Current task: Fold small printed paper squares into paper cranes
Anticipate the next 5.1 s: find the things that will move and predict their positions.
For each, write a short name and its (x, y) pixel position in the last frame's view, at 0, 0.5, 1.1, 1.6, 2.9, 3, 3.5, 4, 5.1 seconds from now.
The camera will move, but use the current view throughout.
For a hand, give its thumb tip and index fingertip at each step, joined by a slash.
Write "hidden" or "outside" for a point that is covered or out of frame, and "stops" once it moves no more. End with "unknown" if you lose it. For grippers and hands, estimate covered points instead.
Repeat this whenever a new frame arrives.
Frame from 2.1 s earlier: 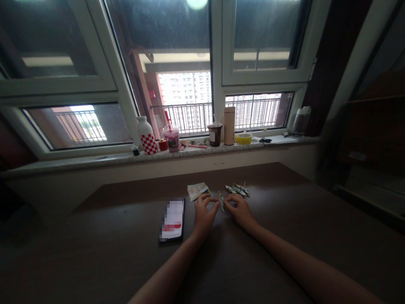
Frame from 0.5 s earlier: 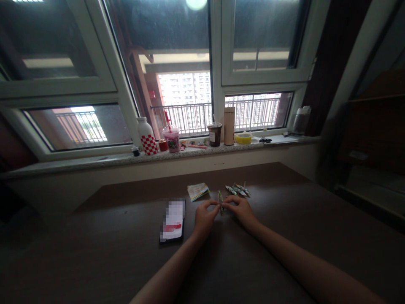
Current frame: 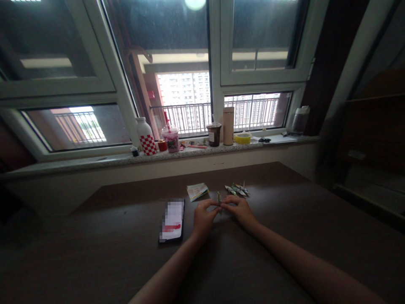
green and white folded paper: (220, 203) (220, 203) (220, 204) (221, 210) stops
right hand: (221, 204)/(222, 204) (223, 204)/(223, 205) (224, 204)/(224, 204) (224, 209)/(225, 205) (223, 210)/(222, 207) (223, 210)/(220, 208) (221, 211)/(220, 208) (222, 217)/(222, 208) (226, 209)/(223, 205)

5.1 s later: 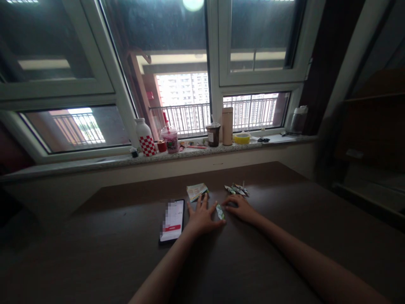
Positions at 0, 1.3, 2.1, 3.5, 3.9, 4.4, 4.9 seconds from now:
left hand: (226, 222)/(218, 202) (214, 209)/(214, 204) (215, 211)/(216, 211) (214, 210)/(216, 213) (215, 210)/(215, 211) (218, 205)/(219, 205) (218, 203)/(219, 205)
right hand: (226, 209)/(223, 205) (228, 212)/(219, 215) (222, 213)/(220, 213) (220, 208)/(221, 208) (220, 208)/(220, 208) (221, 203)/(221, 204) (221, 203)/(221, 203)

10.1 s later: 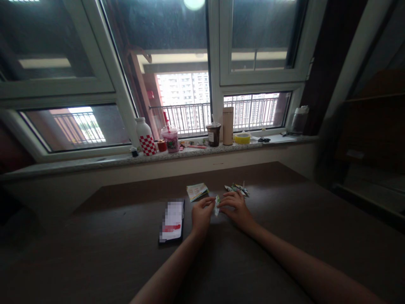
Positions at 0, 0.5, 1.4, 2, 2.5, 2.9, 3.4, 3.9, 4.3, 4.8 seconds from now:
left hand: (216, 201)/(216, 199) (220, 206)/(220, 203) (218, 202)/(219, 204) (219, 203)/(217, 208) (221, 204)/(220, 201) (218, 202)/(218, 204) stops
right hand: (219, 209)/(217, 207) (221, 202)/(221, 202) (221, 202)/(223, 204) (220, 204)/(224, 202) (221, 202)/(223, 202) (220, 203)/(223, 199) stops

